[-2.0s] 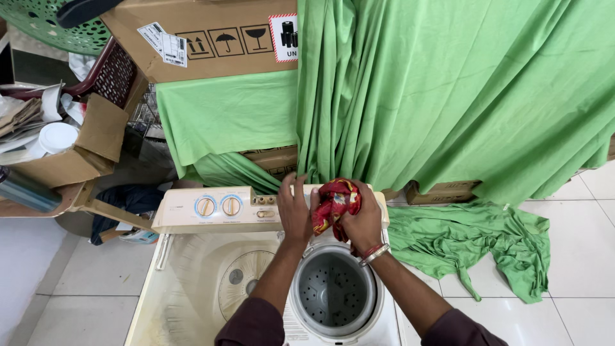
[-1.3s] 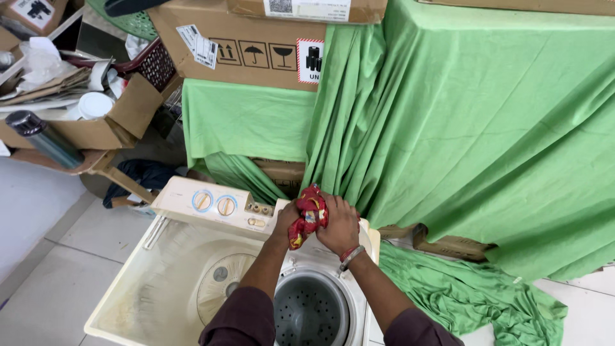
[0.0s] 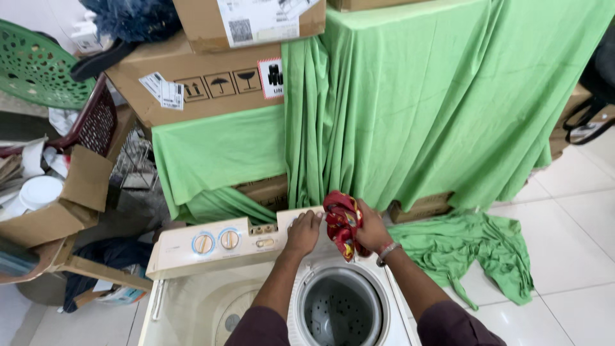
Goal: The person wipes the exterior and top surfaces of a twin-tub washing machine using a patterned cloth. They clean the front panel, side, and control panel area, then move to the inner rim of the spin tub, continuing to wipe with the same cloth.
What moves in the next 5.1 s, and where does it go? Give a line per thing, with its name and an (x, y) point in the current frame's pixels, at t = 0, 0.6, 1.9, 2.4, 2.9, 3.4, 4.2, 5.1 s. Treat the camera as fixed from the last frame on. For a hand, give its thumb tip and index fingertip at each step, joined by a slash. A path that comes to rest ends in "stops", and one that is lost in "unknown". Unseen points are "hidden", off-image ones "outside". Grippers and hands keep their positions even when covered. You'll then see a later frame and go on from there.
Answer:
red patterned cloth: (342, 221) (339, 220) (341, 225) (342, 225) (339, 223) (322, 224) (327, 214) (363, 243)
translucent spin tub lid: (327, 235) (339, 231) (331, 227) (332, 228) (327, 230) (316, 241) (326, 236) (338, 223)
right hand: (346, 219)/(351, 199) (348, 228)/(343, 204) (351, 220)/(345, 200) (347, 220)/(342, 196) (342, 217)/(337, 194) (329, 219)/(329, 201) (322, 211)/(326, 191) (368, 225)/(370, 219)

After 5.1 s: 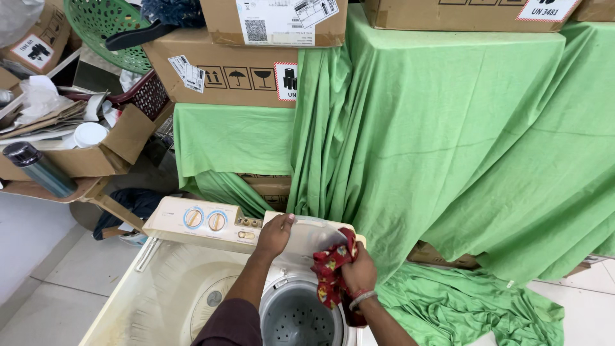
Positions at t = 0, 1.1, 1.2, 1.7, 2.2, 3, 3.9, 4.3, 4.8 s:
red patterned cloth: (332, 269) (316, 261) (306, 244) (307, 255) (307, 232) (326, 252) (309, 245) (268, 244) (288, 232)
translucent spin tub lid: (309, 240) (290, 244) (291, 240) (289, 242) (297, 248) (297, 248) (320, 259) (297, 248) (309, 243)
left hand: (291, 215)/(290, 216) (292, 217)/(290, 222) (293, 219)/(290, 224) (294, 222)/(291, 227) (287, 221)/(274, 201) (334, 240)/(325, 224) (311, 238)/(306, 214) (262, 231)/(252, 222) (293, 231)/(280, 204)
right hand: (343, 253)/(350, 248) (326, 245)/(340, 238) (315, 232)/(324, 225) (321, 236)/(332, 227) (327, 213)/(327, 201) (340, 237)/(338, 235) (337, 245)/(339, 239) (321, 238)/(327, 231) (278, 250)/(278, 239)

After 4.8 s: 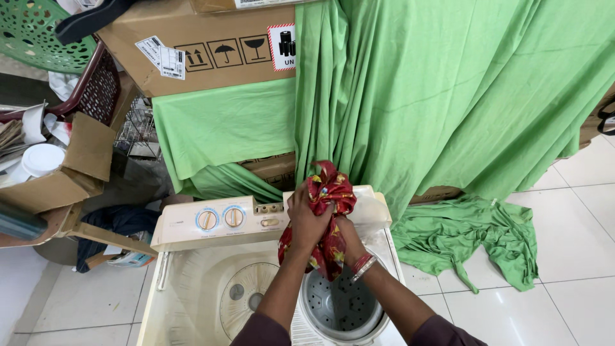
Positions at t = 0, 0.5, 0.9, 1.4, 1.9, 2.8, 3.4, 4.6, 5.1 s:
red patterned cloth: (327, 207) (310, 216) (315, 214) (317, 222) (323, 219) (316, 229) (324, 222) (364, 209) (361, 198)
translucent spin tub lid: (352, 211) (338, 210) (342, 215) (344, 215) (346, 218) (346, 212) (350, 211) (338, 210) (341, 216)
left hand: (332, 205)/(311, 180) (305, 214)/(302, 207) (323, 218)/(306, 197) (314, 214)/(307, 203) (320, 210)/(309, 198) (305, 218)/(295, 209) (320, 211)/(311, 202) (379, 214)/(363, 211) (326, 203)/(324, 191)
right hand: (322, 227)/(318, 216) (344, 205)/(348, 188) (347, 205)/(351, 191) (349, 207)/(352, 192) (350, 207)/(352, 193) (353, 207)/(354, 194) (353, 201)/(355, 192) (378, 203)/(376, 199) (374, 195)/(379, 176)

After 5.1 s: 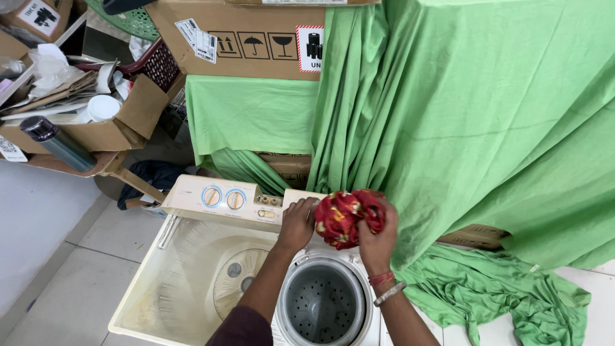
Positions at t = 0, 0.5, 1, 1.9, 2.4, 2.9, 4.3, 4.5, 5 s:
red patterned cloth: (346, 217) (353, 225) (335, 219) (332, 217) (353, 235) (337, 225) (339, 226) (328, 247) (346, 220)
left hand: (315, 212)/(317, 198) (316, 202)/(314, 200) (314, 200)/(313, 199) (312, 204)/(313, 195) (318, 200)/(314, 199) (317, 203)/(315, 200) (315, 207)/(319, 202) (313, 212)/(319, 205) (308, 216)/(316, 202)
right hand: (361, 218)/(371, 200) (367, 234)/(373, 211) (347, 223)/(349, 193) (351, 223)/(350, 189) (367, 235)/(381, 217) (336, 213)/(326, 209) (331, 225)/(328, 217) (331, 240)/(334, 233) (348, 225)/(363, 220)

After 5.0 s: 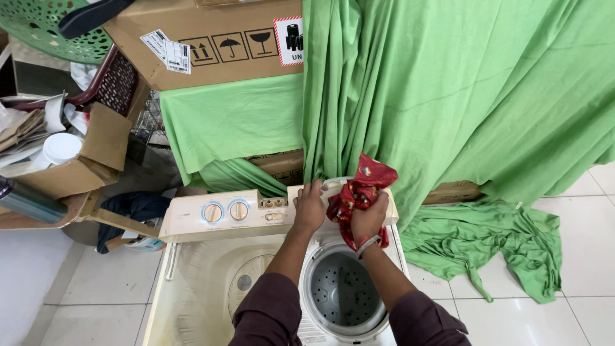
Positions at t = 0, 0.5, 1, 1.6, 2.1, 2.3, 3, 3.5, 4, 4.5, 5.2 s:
red patterned cloth: (357, 196) (336, 215) (353, 224) (339, 221) (353, 200) (361, 182) (353, 199) (337, 195) (367, 203) (354, 194) (348, 189)
left hand: (320, 203)/(324, 187) (326, 214)/(294, 206) (332, 224)/(328, 216) (327, 232)/(313, 227) (352, 221)/(352, 214) (337, 199)/(339, 197) (326, 179)/(322, 196) (325, 191)/(322, 190) (325, 176)/(322, 192) (322, 175)/(321, 188) (323, 176)/(321, 187)
right hand: (360, 201)/(374, 192) (340, 214)/(334, 211) (366, 218)/(367, 218) (341, 217)/(335, 218) (357, 206)/(370, 189) (363, 199)/(380, 173) (361, 202)/(367, 184) (345, 196)/(342, 180) (374, 205)/(376, 192) (361, 194)/(361, 181) (357, 191)/(357, 176)

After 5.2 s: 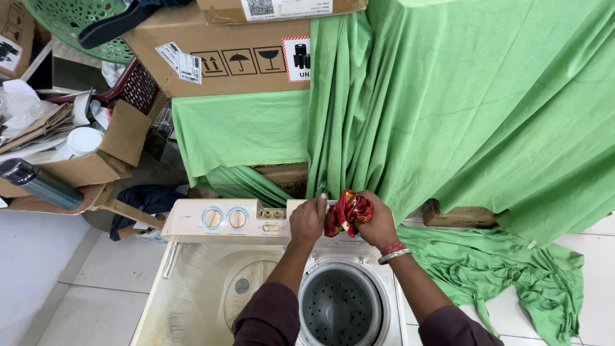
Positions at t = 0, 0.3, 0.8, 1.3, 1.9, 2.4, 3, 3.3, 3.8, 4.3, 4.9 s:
red patterned cloth: (347, 211) (354, 217) (372, 250) (323, 219) (319, 209) (308, 218) (301, 234) (298, 248) (314, 218) (298, 252) (315, 219)
translucent spin tub lid: (333, 228) (332, 227) (343, 226) (342, 222) (328, 229) (327, 226) (320, 223) (319, 224) (325, 224) (318, 220) (327, 224)
left hand: (324, 195)/(322, 205) (323, 195)/(321, 205) (322, 201)/(317, 205) (336, 255)/(329, 225) (319, 220)/(314, 195) (311, 222)/(301, 203) (298, 227)/(292, 212) (297, 235)/(290, 225) (315, 217)/(311, 205) (295, 238)/(289, 228) (312, 220)/(309, 204)
right hand: (355, 215)/(357, 200) (362, 216)/(367, 204) (377, 251)/(387, 245) (324, 211)/(310, 215) (329, 214)/(341, 202) (332, 200)/(337, 200) (327, 202)/(335, 203) (327, 203)/(336, 204) (329, 207)/(338, 205) (328, 204)/(339, 204) (330, 200)/(340, 203)

